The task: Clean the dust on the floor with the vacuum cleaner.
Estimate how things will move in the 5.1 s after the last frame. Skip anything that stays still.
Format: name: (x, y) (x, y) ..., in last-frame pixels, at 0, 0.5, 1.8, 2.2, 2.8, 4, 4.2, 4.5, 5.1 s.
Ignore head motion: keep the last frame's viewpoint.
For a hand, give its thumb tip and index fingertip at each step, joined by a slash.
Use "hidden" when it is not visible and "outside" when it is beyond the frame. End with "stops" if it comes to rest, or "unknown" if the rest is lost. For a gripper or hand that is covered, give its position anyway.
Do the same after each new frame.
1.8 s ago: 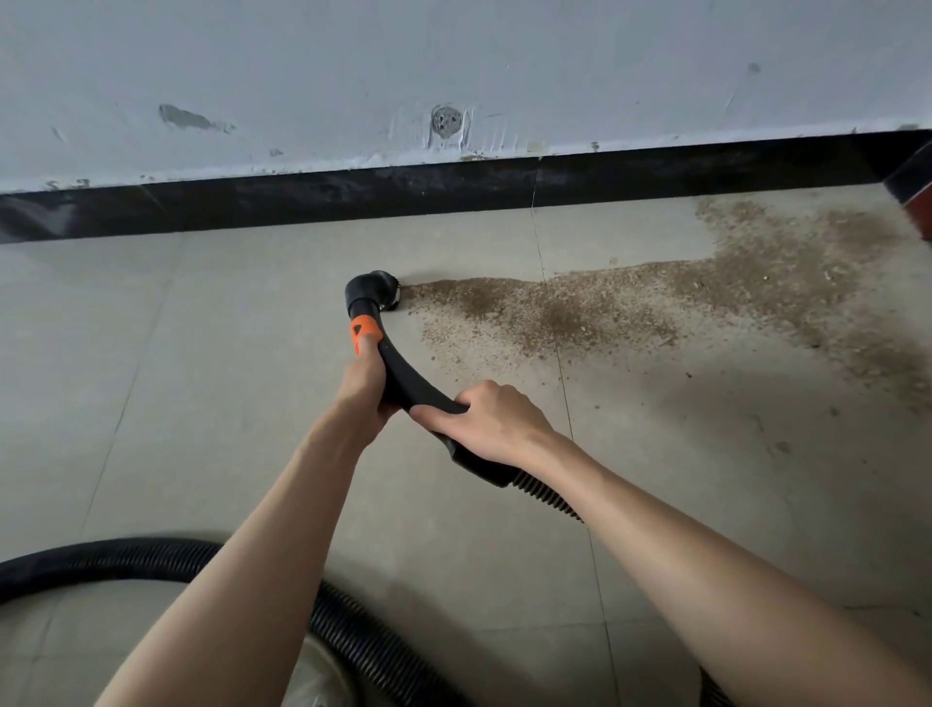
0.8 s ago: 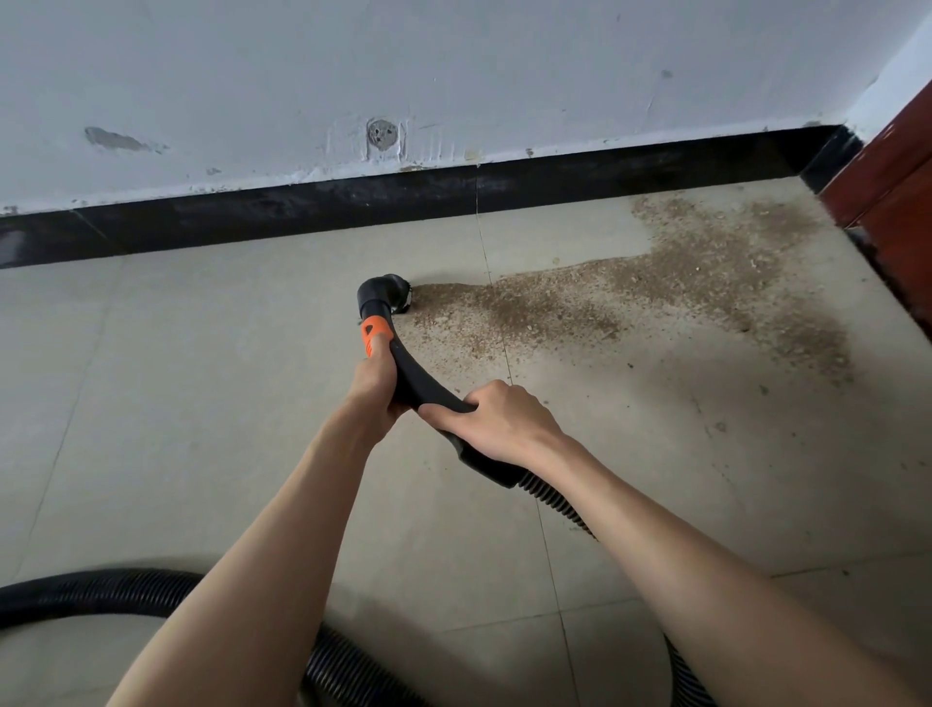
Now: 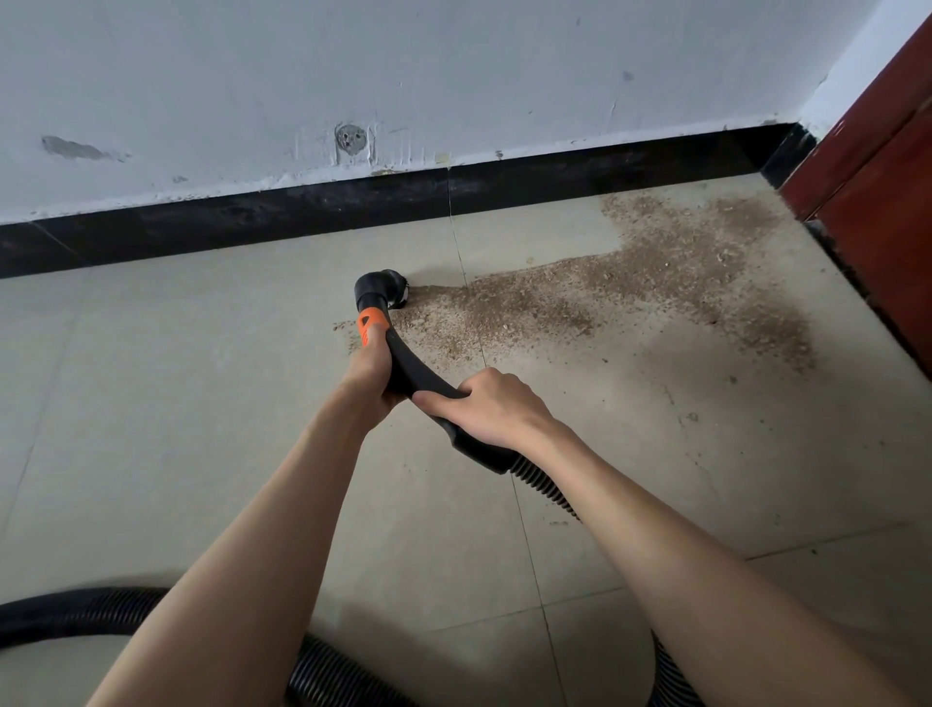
black and orange vacuum handle with nozzle and hose: (412, 372) (432, 369) (518, 350) (549, 353) (595, 335) (634, 311) (607, 313) (528, 330) (353, 406)
left hand: (385, 312)/(401, 346) (403, 308)/(417, 344) (489, 288)/(495, 324) (516, 295)/(523, 330) (565, 279)/(569, 313) (612, 249)/(614, 294) (582, 246)/(584, 295) (494, 267)/(502, 312) (305, 353)/(335, 387)
right hand: (413, 391)/(459, 423) (434, 392)/(482, 425) (523, 366)/(560, 403) (554, 370)/(599, 410) (607, 349)/(642, 392) (645, 324)/(679, 366) (623, 328)/(655, 373) (554, 348)/(588, 388) (371, 427)/(427, 442)

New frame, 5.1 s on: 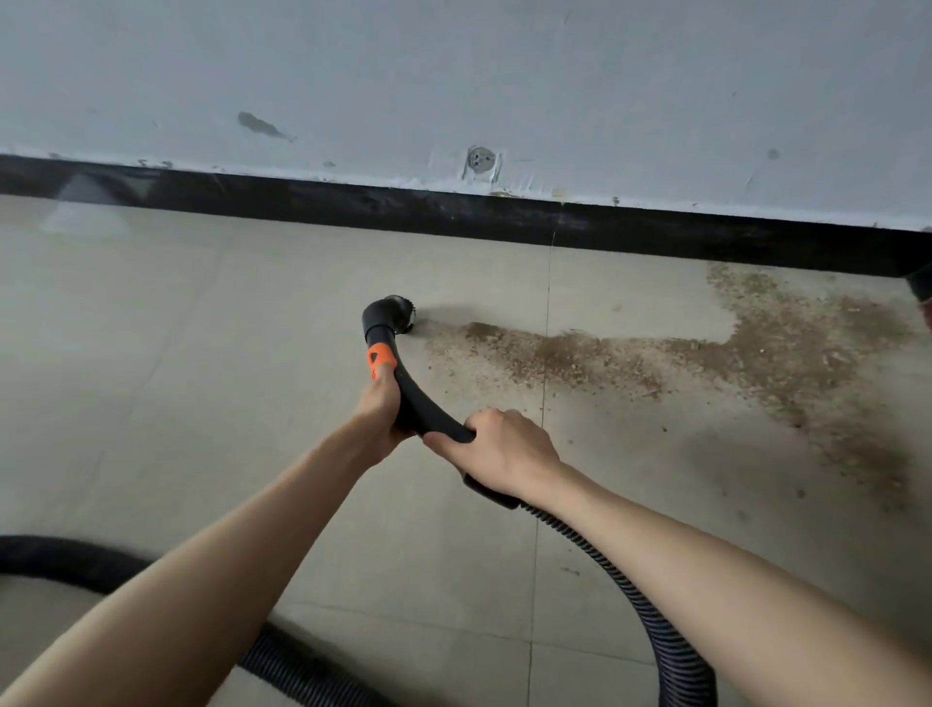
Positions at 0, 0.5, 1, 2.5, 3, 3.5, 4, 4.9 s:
black and orange vacuum handle with nozzle and hose: (414, 404) (414, 421) (442, 429) (569, 454) (600, 444) (569, 448) (599, 447) (724, 444)
left hand: (387, 346)/(403, 380) (389, 366)/(407, 392) (419, 367)/(434, 396) (546, 389)/(551, 416) (584, 374)/(585, 411) (555, 376)/(557, 413) (593, 378)/(592, 419) (718, 378)/(706, 415)
right hand: (424, 430)/(468, 458) (412, 448)/(460, 477) (441, 453)/(484, 488) (582, 483)/(618, 528) (610, 469)/(643, 519) (578, 475)/(618, 509) (613, 474)/(640, 508) (737, 470)/(777, 526)

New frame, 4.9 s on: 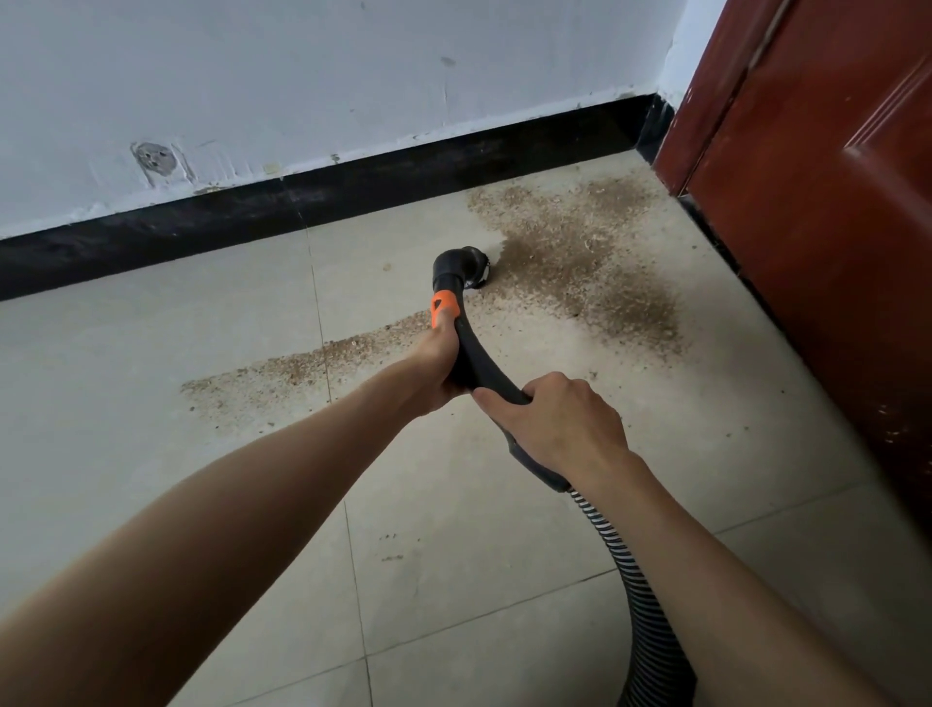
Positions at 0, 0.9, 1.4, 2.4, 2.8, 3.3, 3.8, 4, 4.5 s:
black and orange vacuum handle with nozzle and hose: (475, 361) (486, 352) (385, 339) (138, 548) (132, 519) (158, 584) (147, 603) (167, 600) (189, 646)
left hand: (454, 297)/(471, 339) (471, 281)/(486, 326) (357, 256)/(392, 308) (101, 484)/(146, 497) (95, 453)/(147, 475) (125, 511)/(179, 517) (140, 549)/(176, 568) (128, 543)/(184, 534) (148, 584)/(190, 583)
right hand: (475, 383)/(530, 422) (485, 371)/(527, 408) (379, 362)/(435, 398) (125, 590)/(220, 586) (113, 555)/(209, 562) (146, 637)/(237, 642) (128, 648)/(211, 646) (136, 653)/(242, 648) (159, 706)/(280, 690)

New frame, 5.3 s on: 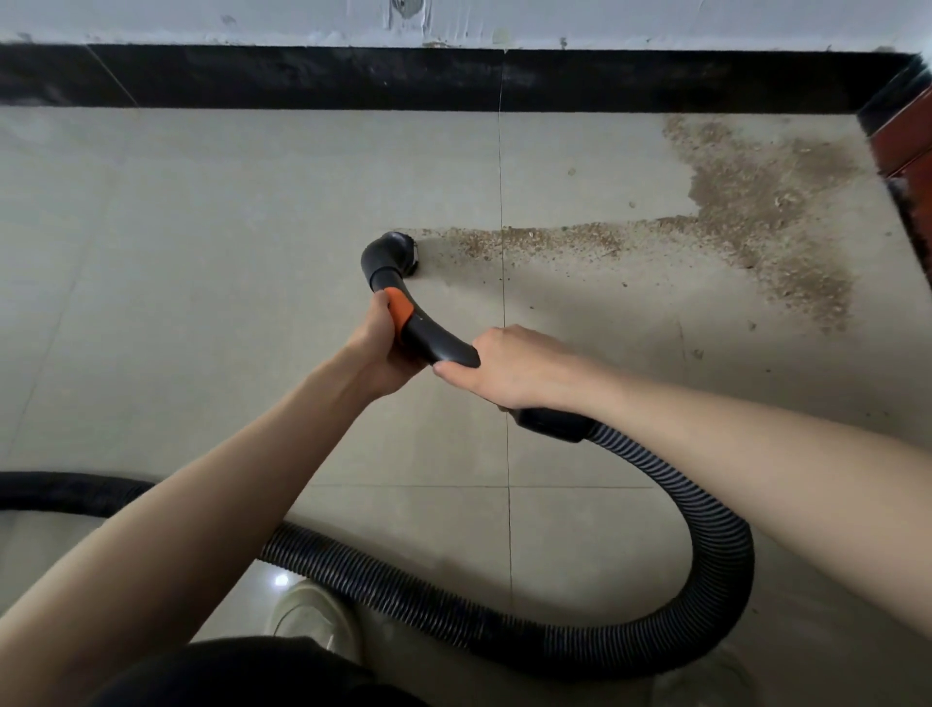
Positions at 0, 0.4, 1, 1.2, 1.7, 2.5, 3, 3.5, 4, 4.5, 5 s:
black and orange vacuum handle with nozzle and hose: (427, 338) (389, 314) (425, 328) (429, 328) (470, 332) (484, 315) (543, 306) (602, 311) (672, 298) (732, 295) (663, 281)
left hand: (403, 293)/(429, 307) (376, 273)/(380, 291) (405, 269)/(419, 293) (403, 265)/(424, 292) (443, 274)/(456, 298) (473, 259)/(481, 290) (529, 249)/(532, 285) (586, 259)/(585, 287) (656, 245)/(659, 272) (721, 236)/(715, 269) (652, 227)/(656, 256)
right hand: (431, 360)/(488, 380) (386, 330)/(441, 352) (448, 354)/(502, 376) (453, 357)/(503, 382) (495, 362)/(549, 389) (496, 332)/(552, 368) (558, 326)/(601, 371) (621, 333)/(668, 374) (695, 320)/(721, 368) (753, 316)/(767, 368) (679, 300)/(693, 351)

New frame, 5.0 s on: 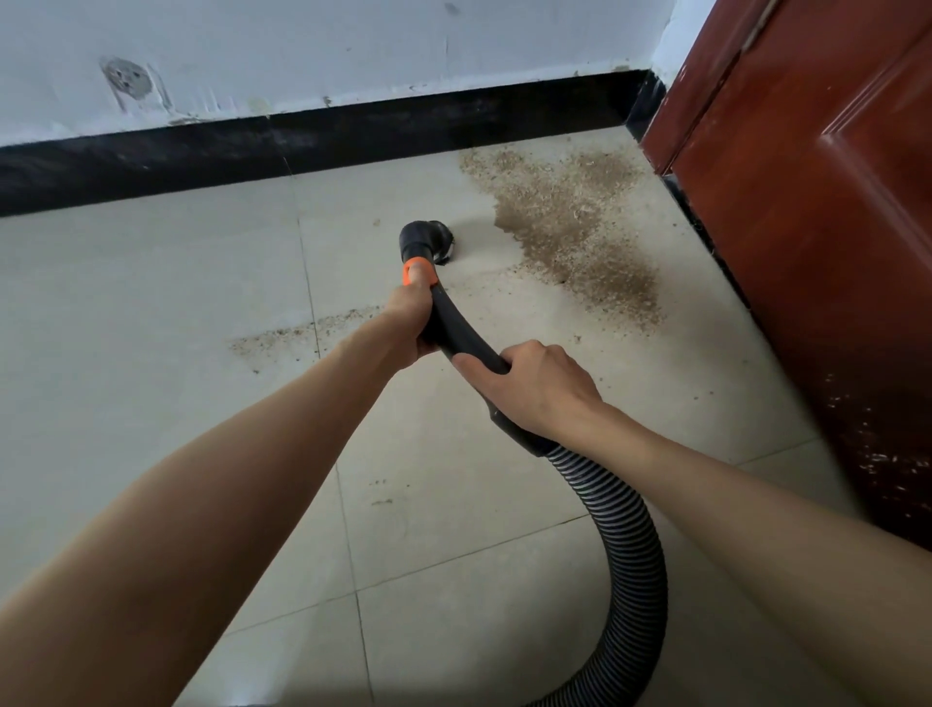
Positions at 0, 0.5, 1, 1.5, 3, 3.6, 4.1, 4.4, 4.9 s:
black and orange vacuum handle with nozzle and hose: (450, 327) (249, 423) (240, 473) (249, 465) (493, 369) (506, 351) (356, 383) (266, 450) (266, 492)
left hand: (432, 271)/(445, 299) (190, 346)/(229, 365) (177, 401)/(217, 421) (204, 393)/(241, 418) (469, 304)/(491, 344) (491, 289)/(504, 330) (328, 330)/(357, 354) (219, 396)/(257, 402) (215, 436)/(258, 445)
right hand: (456, 348)/(494, 393) (264, 466)/(343, 480) (254, 512)/(336, 517) (262, 504)/(342, 513) (497, 396)/(549, 437) (509, 382)/(546, 418) (360, 413)/(417, 445) (274, 484)/(346, 503) (275, 525)/(357, 532)

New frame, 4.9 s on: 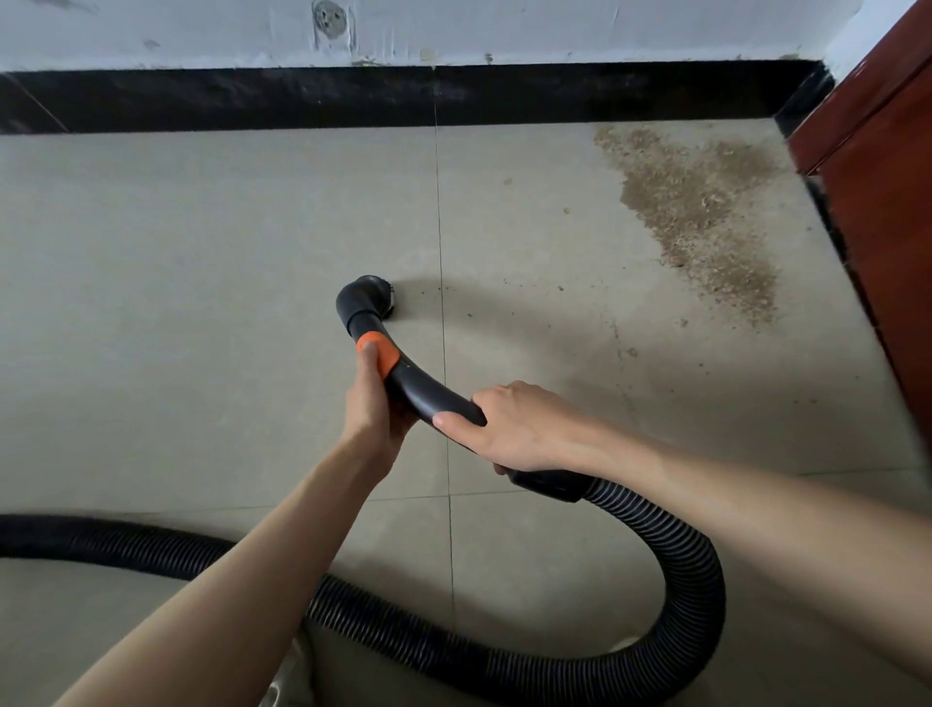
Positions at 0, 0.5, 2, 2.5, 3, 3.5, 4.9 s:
black and orange vacuum handle with nozzle and hose: (415, 388) (467, 379) (655, 335) (643, 315) (548, 326) (566, 364) (530, 378)
left hand: (377, 336)/(405, 352) (438, 323)/(463, 355) (643, 277)/(650, 320) (641, 265)/(639, 302) (534, 279)/(542, 312) (512, 298)/(521, 330) (477, 317)/(483, 342)
right hand: (432, 410)/(485, 436) (478, 403)/(532, 438) (656, 353)/(683, 398) (646, 333)/(664, 382) (556, 335)/(579, 366) (578, 376)/(600, 407) (519, 355)/(541, 393)

